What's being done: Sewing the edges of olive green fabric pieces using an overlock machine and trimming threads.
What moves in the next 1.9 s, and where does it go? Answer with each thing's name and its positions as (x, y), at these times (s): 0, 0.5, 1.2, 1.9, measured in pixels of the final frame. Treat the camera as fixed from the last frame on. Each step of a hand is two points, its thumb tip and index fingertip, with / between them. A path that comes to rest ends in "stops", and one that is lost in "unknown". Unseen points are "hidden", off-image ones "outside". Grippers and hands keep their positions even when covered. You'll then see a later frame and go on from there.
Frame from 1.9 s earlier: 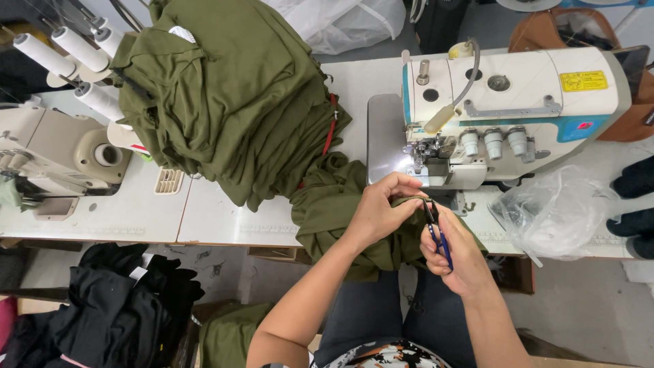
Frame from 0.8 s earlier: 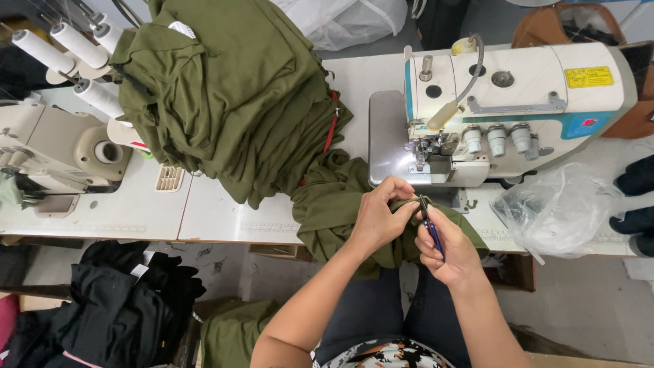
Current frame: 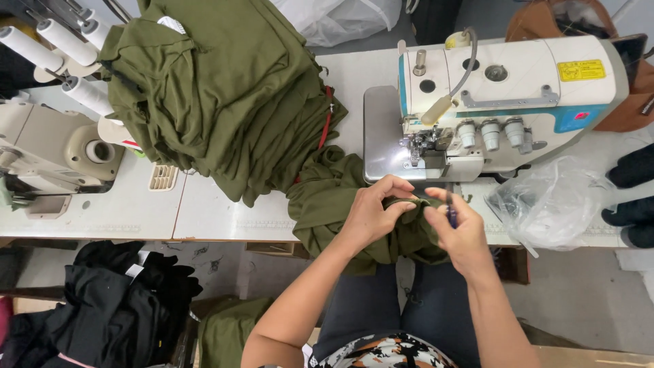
blue-handled thread snips: (451, 210) (436, 208) (444, 201) (443, 205)
left hand: (412, 206)/(411, 190) (398, 186)/(399, 190) (401, 182)/(404, 186) (396, 185)/(404, 187)
right hand: (425, 209)/(427, 192) (419, 201)/(422, 206) (433, 192)/(434, 194) (429, 197)/(430, 199)

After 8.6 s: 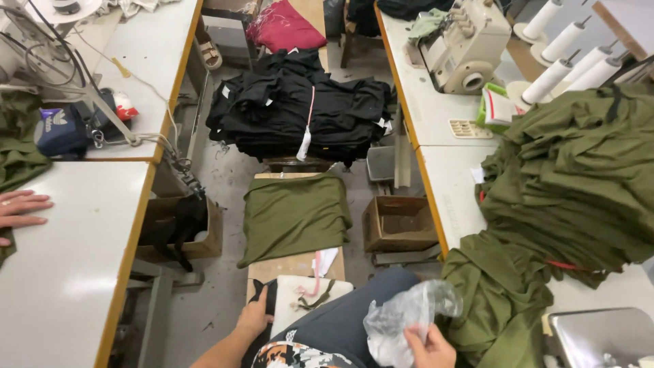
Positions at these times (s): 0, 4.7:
left hand: (271, 319)/(266, 284) (186, 354)/(195, 319)

